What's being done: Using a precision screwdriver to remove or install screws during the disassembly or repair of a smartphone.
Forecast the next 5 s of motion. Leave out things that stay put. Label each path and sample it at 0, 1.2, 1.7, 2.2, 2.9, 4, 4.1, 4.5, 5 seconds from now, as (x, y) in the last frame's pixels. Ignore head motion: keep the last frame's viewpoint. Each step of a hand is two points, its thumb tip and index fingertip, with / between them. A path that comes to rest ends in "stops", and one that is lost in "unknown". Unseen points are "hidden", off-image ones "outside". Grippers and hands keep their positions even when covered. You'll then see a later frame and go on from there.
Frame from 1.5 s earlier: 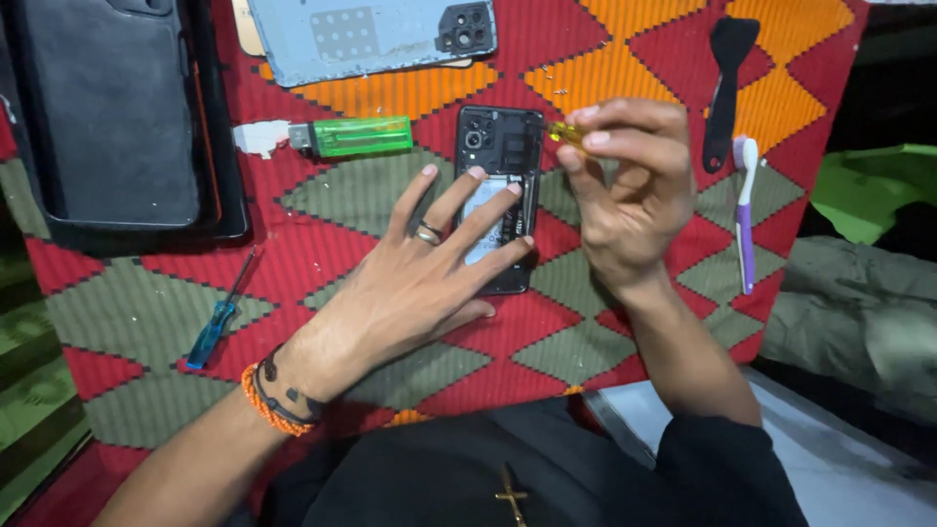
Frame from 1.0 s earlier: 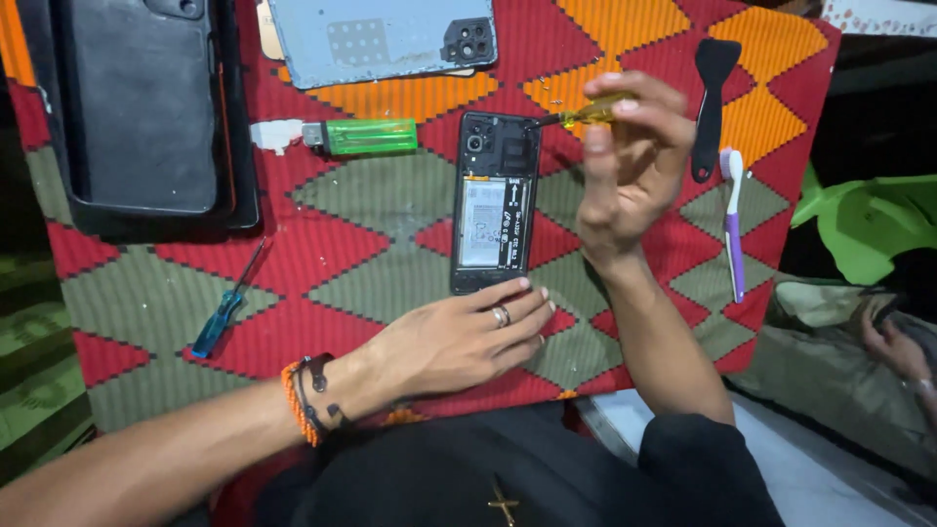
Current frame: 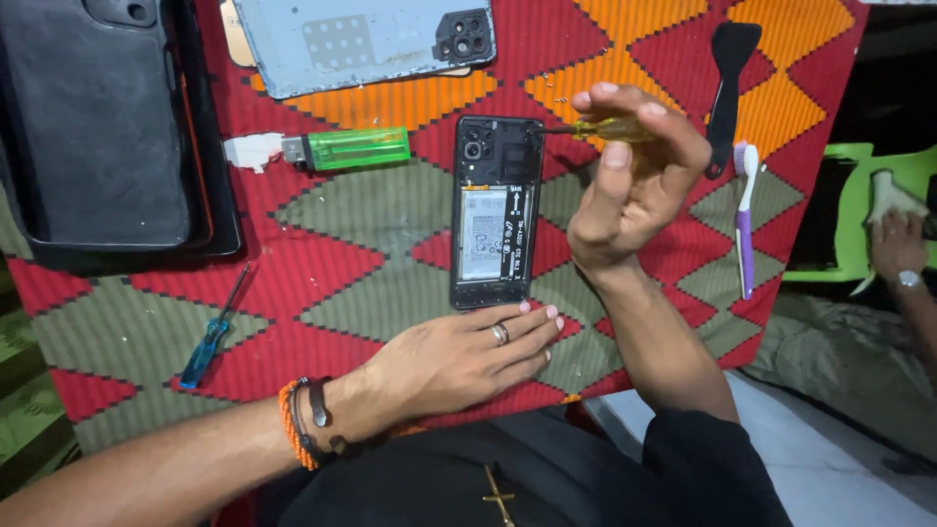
yellow-handled precision screwdriver: (600, 129) (600, 127) (592, 127) (588, 133) (593, 131) (584, 177) (585, 177) (587, 179) (603, 191)
left hand: (512, 356)/(547, 350) (511, 354)/(547, 347) (512, 356)/(548, 348) (512, 354)/(546, 349) (514, 353)/(544, 350) (526, 363)/(541, 346) (524, 363)/(539, 346) (524, 375)/(531, 355) (518, 312)/(523, 263)
right hand: (618, 145)/(645, 118) (626, 140)/(667, 112) (622, 141)/(640, 115) (613, 157)/(630, 125) (607, 144)/(653, 119) (614, 183)/(646, 170) (612, 184)/(645, 172) (591, 182)/(631, 169) (592, 189)/(646, 185)

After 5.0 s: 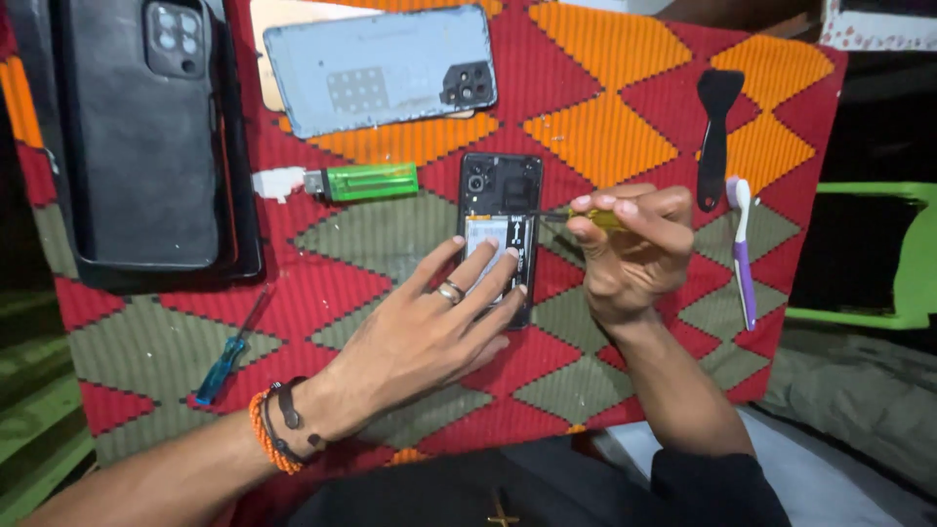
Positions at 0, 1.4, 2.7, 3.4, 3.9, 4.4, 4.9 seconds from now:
left hand: (513, 334)/(517, 287) (507, 327)/(513, 272) (514, 323)/(523, 267) stops
right hand: (578, 217)/(625, 213) (593, 233)/(599, 215) (600, 234)/(606, 213) (604, 219)/(613, 210) (597, 223)/(613, 211) (604, 233)/(612, 216) (612, 230)/(617, 211)

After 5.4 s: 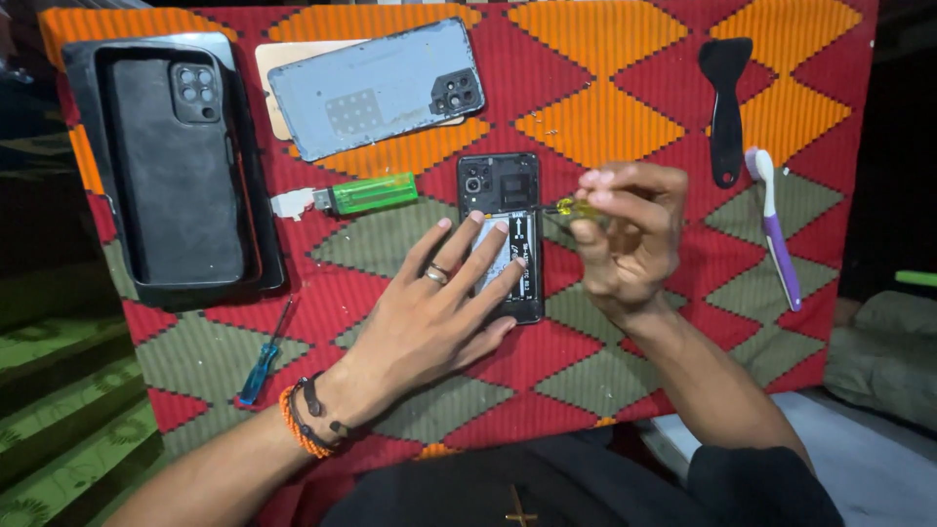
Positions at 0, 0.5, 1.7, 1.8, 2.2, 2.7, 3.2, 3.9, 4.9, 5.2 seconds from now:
right hand: (585, 217)/(598, 201) (578, 217)/(601, 205) (579, 215)/(596, 201) (583, 212)/(603, 196) (581, 212)/(601, 204) (594, 207)/(612, 192) (604, 212)/(621, 189) (579, 218)/(596, 204) (598, 206)/(622, 188) (585, 213)/(606, 202)

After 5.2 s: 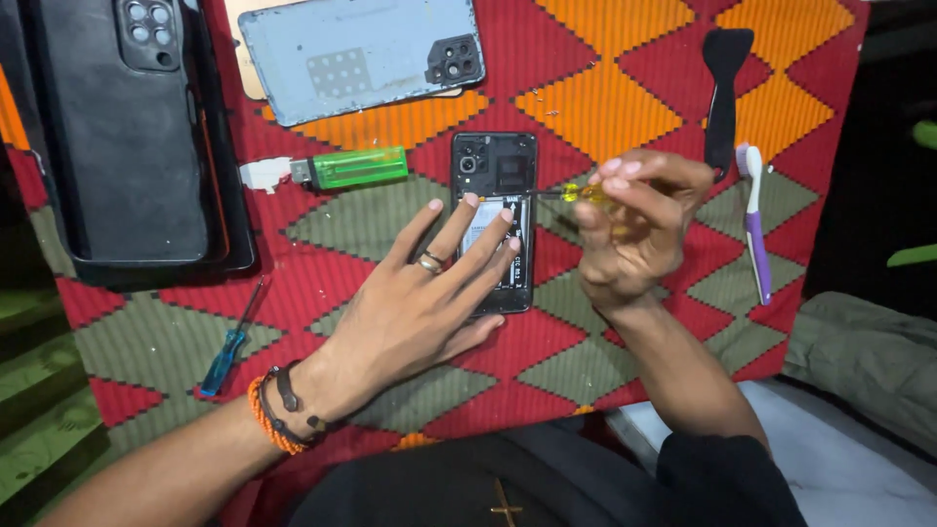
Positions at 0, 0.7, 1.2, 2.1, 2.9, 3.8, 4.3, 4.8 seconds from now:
yellow-handled precision screwdriver: (578, 192) (576, 197) (575, 203) (578, 196) (577, 197) (586, 191) (643, 183) (544, 185)
right hand: (590, 199)/(614, 188) (601, 218)/(601, 191) (577, 218)/(598, 198) (589, 201)/(606, 198) (578, 204)/(606, 194) (605, 201)/(646, 176) (678, 214)/(722, 175) (579, 195)/(588, 172)

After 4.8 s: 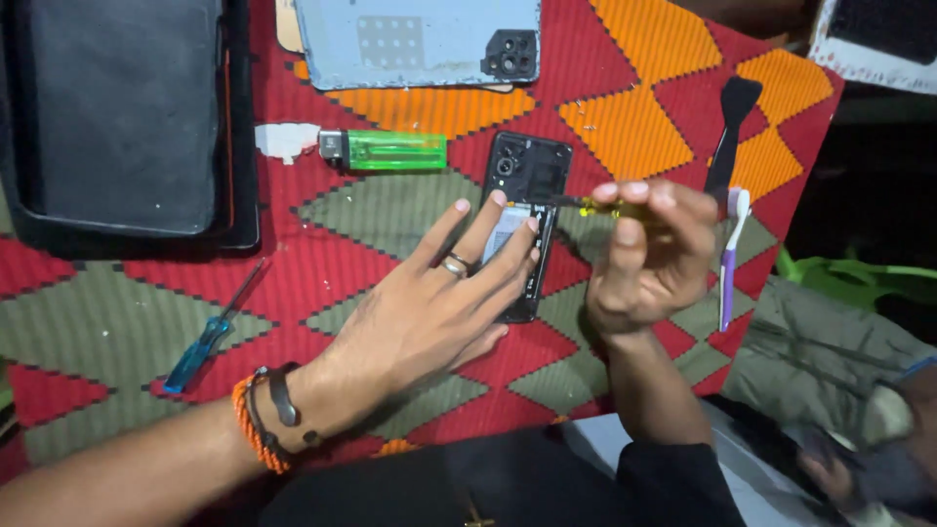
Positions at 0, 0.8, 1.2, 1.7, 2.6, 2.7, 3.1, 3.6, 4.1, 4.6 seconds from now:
yellow-handled precision screwdriver: (603, 206) (588, 214) (591, 209) (582, 195) (587, 200) (582, 199) (579, 203) (586, 203) (591, 201) (594, 198)
left hand: (508, 324)/(528, 251) (476, 275)/(529, 236) (474, 275)/(533, 235) (468, 270)/(530, 235) (477, 277)/(527, 234) (476, 281)/(533, 236) (477, 276)/(528, 241) (480, 268)/(526, 238) (485, 270)/(529, 237) (496, 272)/(530, 234)
right hand: (637, 222)/(657, 202) (598, 228)/(638, 222) (613, 222)/(638, 222) (614, 233)/(626, 210) (631, 226)/(635, 205) (603, 243)/(623, 211) (612, 249)/(627, 225) (618, 221)/(640, 215) (622, 224)/(648, 207) (630, 227)/(647, 203)

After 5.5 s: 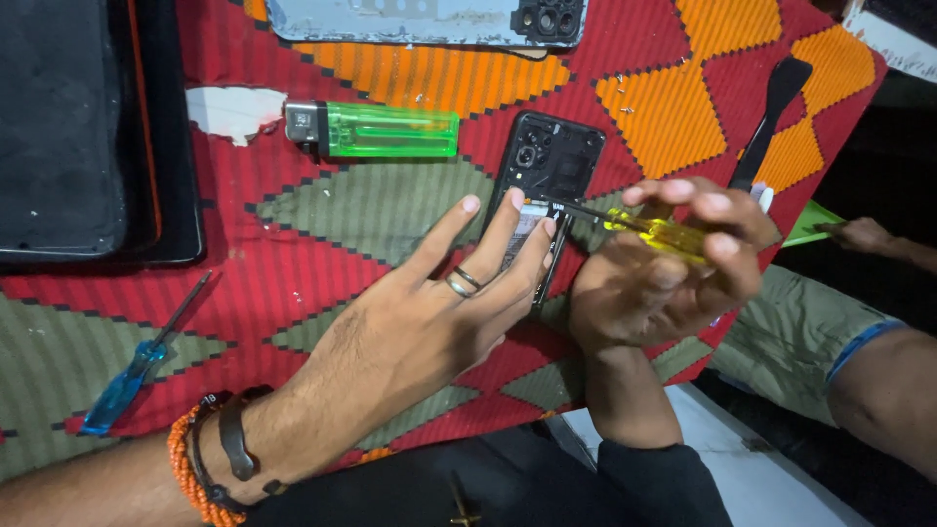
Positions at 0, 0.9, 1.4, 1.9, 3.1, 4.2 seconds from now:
yellow-handled precision screwdriver: (640, 227) (631, 238) (639, 233) (633, 241) (641, 231) (684, 216)
left hand: (503, 303)/(542, 248) (490, 308)/(535, 251) (493, 310)/(535, 249) (489, 310)/(529, 253) (484, 309)/(529, 255) (468, 290)/(531, 249)
right hand: (678, 271)/(708, 245) (660, 276)/(687, 271) (674, 271)/(751, 250) (665, 286)/(696, 263) (678, 264)/(760, 262) (748, 231)/(820, 214)

